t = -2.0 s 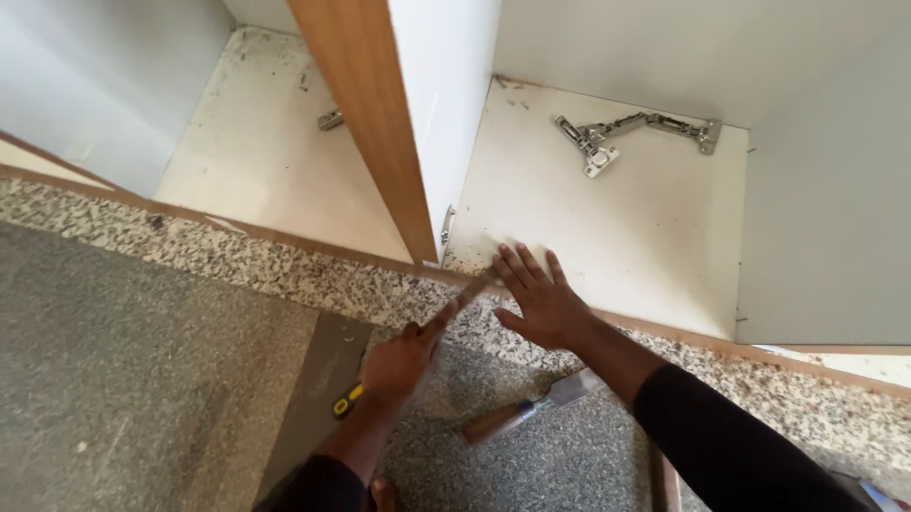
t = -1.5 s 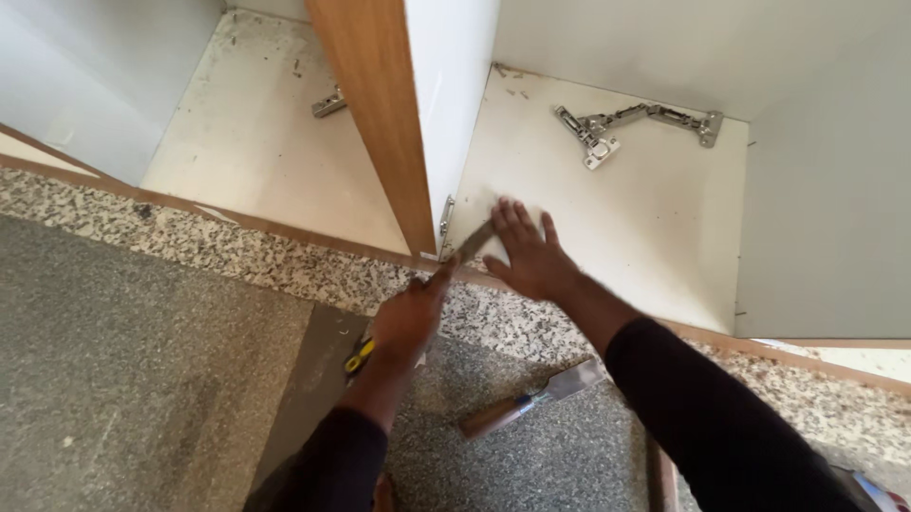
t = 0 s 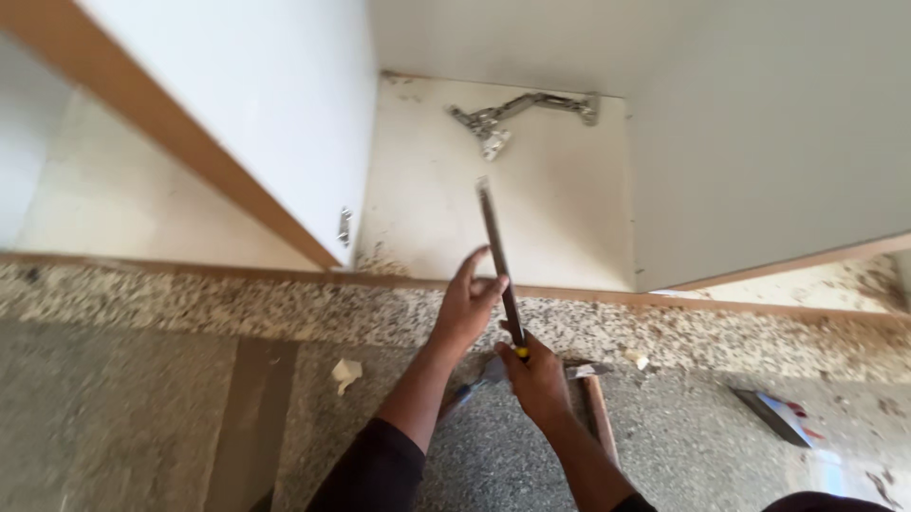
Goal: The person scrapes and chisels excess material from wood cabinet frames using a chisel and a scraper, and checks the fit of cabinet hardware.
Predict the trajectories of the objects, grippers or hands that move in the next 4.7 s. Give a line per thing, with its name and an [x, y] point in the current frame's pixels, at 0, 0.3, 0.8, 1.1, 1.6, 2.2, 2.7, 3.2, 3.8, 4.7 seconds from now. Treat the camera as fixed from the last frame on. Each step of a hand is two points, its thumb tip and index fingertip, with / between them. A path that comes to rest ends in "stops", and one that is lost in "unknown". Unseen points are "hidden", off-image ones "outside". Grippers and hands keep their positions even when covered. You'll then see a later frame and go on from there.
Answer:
flat metal file with yellow and black handle: [504, 284] [564, 298] [604, 297] [616, 296] [631, 293] [639, 287] [653, 283] [655, 282] [671, 312] [697, 459]
left hand: [500, 279]/[483, 252] [529, 234]/[510, 217] [553, 243]/[543, 212] [577, 250]/[583, 212] [578, 238]/[583, 203] [581, 231]/[584, 197] [595, 227]/[598, 193] [600, 219]/[604, 186] [619, 229]/[619, 196] [496, 385]/[488, 337]
right hand: [503, 349]/[507, 335] [571, 356]/[580, 333] [593, 349]/[604, 352] [596, 342]/[600, 351] [602, 330]/[610, 341] [613, 318]/[623, 329] [625, 324]/[638, 330] [627, 325]/[639, 336] [647, 360]/[652, 371] [671, 495]/[662, 511]

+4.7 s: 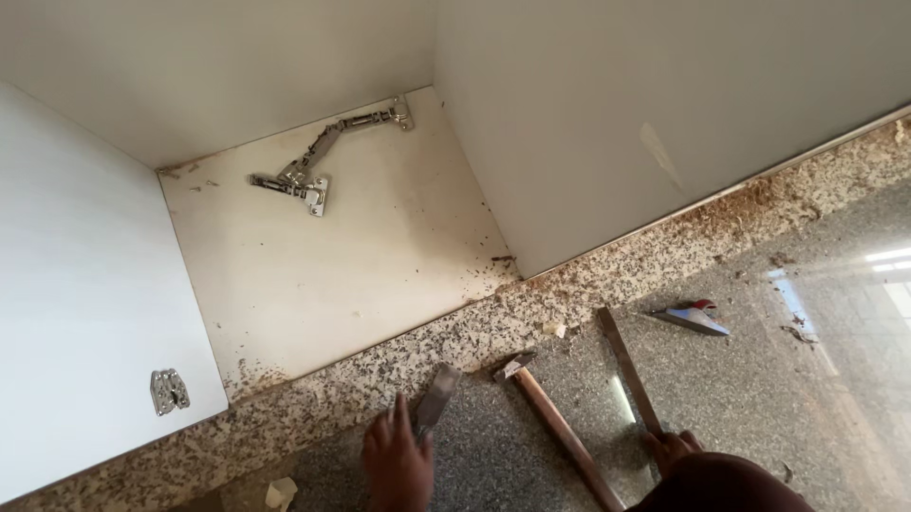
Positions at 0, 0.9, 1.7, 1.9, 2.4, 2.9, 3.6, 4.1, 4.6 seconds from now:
wide chisel with wooden handle and blue band: [414, 438] [466, 387] [479, 382] [482, 382] [489, 376] [489, 374] [497, 356] stops
left hand: [432, 432]/[402, 391] [478, 392]/[457, 354] [485, 407]/[473, 369] [486, 403]/[476, 369] [495, 403]/[482, 363] [498, 398]/[483, 359] [497, 393]/[489, 353] stops
right hand: [639, 437]/[642, 453] [506, 322]/[495, 324] [490, 325]/[481, 333] [493, 322]/[483, 334] [495, 312]/[487, 325] [498, 307]/[492, 321] [510, 302]/[503, 314] stops

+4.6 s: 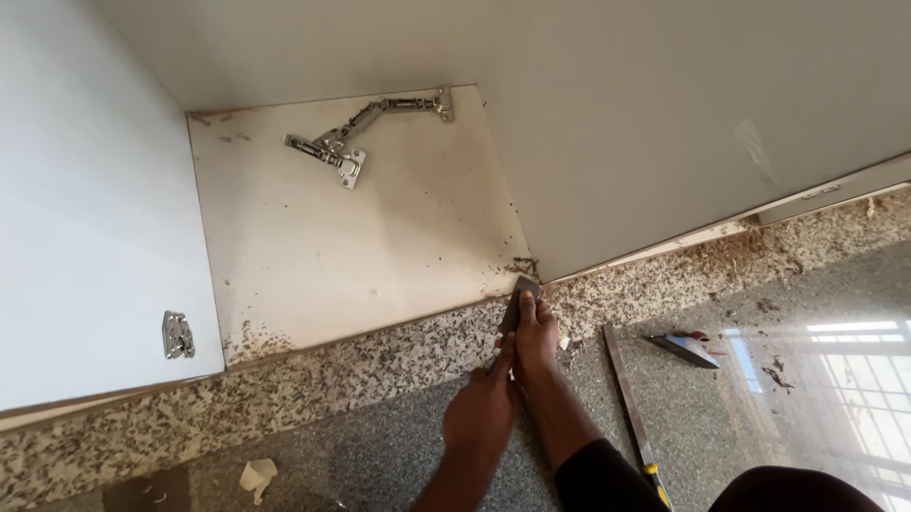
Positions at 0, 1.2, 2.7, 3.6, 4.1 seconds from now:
wide chisel with wooden handle and blue band: [501, 356] [440, 354] [485, 358] [351, 450] [325, 472]
left hand: [510, 389]/[507, 343] [451, 375]/[429, 352] [483, 372]/[488, 339] [295, 400]/[316, 401] [268, 397]/[284, 402]
right hand: [528, 301]/[516, 313] [517, 355]/[513, 301] [524, 311]/[513, 316] [360, 493]/[368, 442] outside/[334, 466]

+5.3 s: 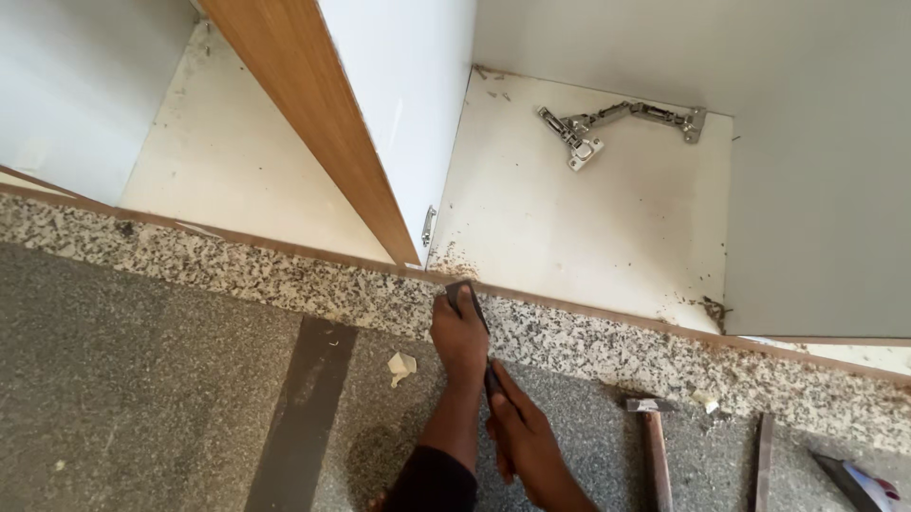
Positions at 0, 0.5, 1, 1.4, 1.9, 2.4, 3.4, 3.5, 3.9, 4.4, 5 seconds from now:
wide chisel with wooden handle and blue band: [488, 370] [489, 370] [490, 369] [495, 364] [493, 367] [493, 364] [490, 363] [489, 363] [487, 374] [484, 370] [481, 395]
left hand: [459, 289]/[459, 302] [461, 288]/[459, 302] [464, 287]/[463, 299] [465, 285]/[463, 297] [463, 278]/[457, 292] [470, 307]/[474, 314] [462, 305]/[460, 312] [462, 307]/[461, 314] [459, 316]/[450, 315] [458, 317]/[457, 317] [456, 334]/[448, 336]
right hand: [490, 394]/[490, 368] [496, 393]/[494, 365] [502, 392]/[500, 365] [504, 391]/[500, 364] [506, 385]/[502, 359] [509, 386]/[501, 361] [505, 384]/[496, 359] [506, 385]/[497, 359] [501, 404]/[493, 371] [501, 410]/[495, 377] [504, 424]/[493, 389]

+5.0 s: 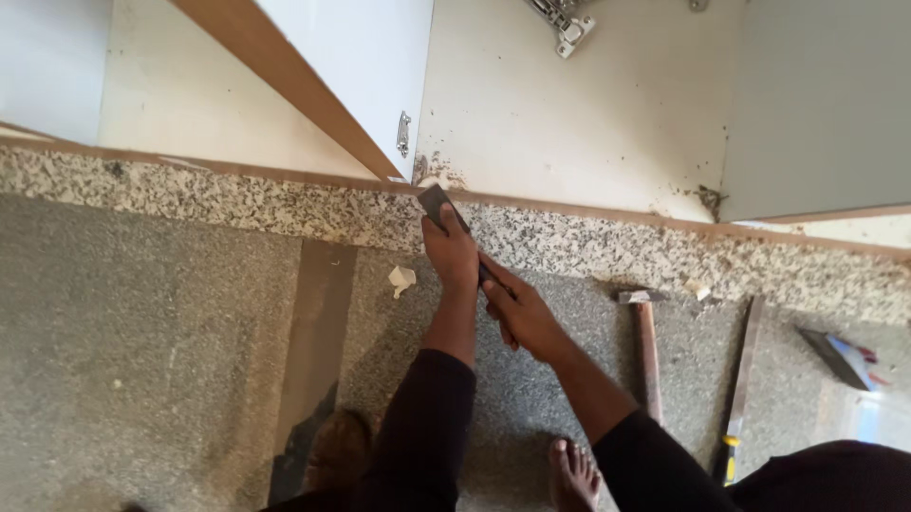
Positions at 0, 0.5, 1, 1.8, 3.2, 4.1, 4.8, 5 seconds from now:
wide chisel with wooden handle and blue band: [475, 262] [478, 259] [470, 302] [370, 239] [382, 225] [391, 219] [363, 284] [373, 283]
left hand: [448, 206]/[446, 213] [446, 208]/[449, 217] [482, 249]/[459, 245] [352, 309]/[367, 249] [387, 255]/[374, 227] [389, 275]/[375, 250] [342, 331]/[350, 286] [354, 336]/[357, 286]
right hand: [490, 282]/[483, 254] [492, 279]/[486, 253] [497, 244]/[479, 247] [412, 192]/[395, 207] [412, 189]/[394, 196] [416, 190]/[397, 196] [433, 200]/[440, 185] [434, 169]/[441, 166]

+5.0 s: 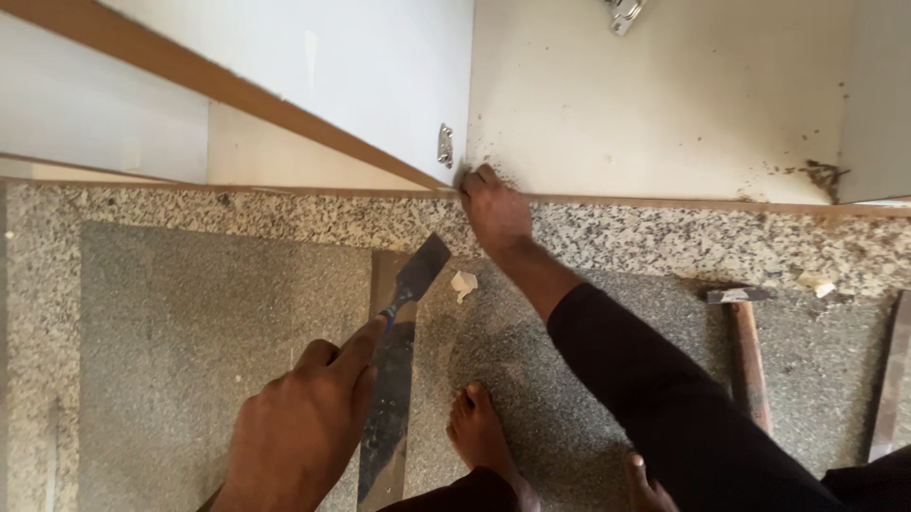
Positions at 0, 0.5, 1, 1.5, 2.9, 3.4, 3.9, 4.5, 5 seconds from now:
wide chisel with wooden handle and blue band: [387, 314] [380, 306] [400, 249] [412, 235] [420, 229] [424, 234] [374, 259] [365, 319] [347, 315]
curled wood shaving: [464, 176] [524, 149] [544, 118] stops
left hand: [366, 374]/[372, 318] [362, 361]/[370, 304] [385, 290]/[390, 253] [409, 293]/[391, 277] [437, 279]/[408, 272] [433, 297]/[407, 271] [338, 289]/[372, 246] [338, 375]/[341, 319] [321, 381]/[308, 321]
right hand: [463, 187]/[470, 183] [520, 172]/[515, 160] [439, 206]/[415, 222] [435, 205]/[403, 219] [430, 209]/[394, 223] [438, 214]/[402, 226] [472, 225]/[458, 221] [456, 220]/[467, 200] [462, 208]/[466, 210]

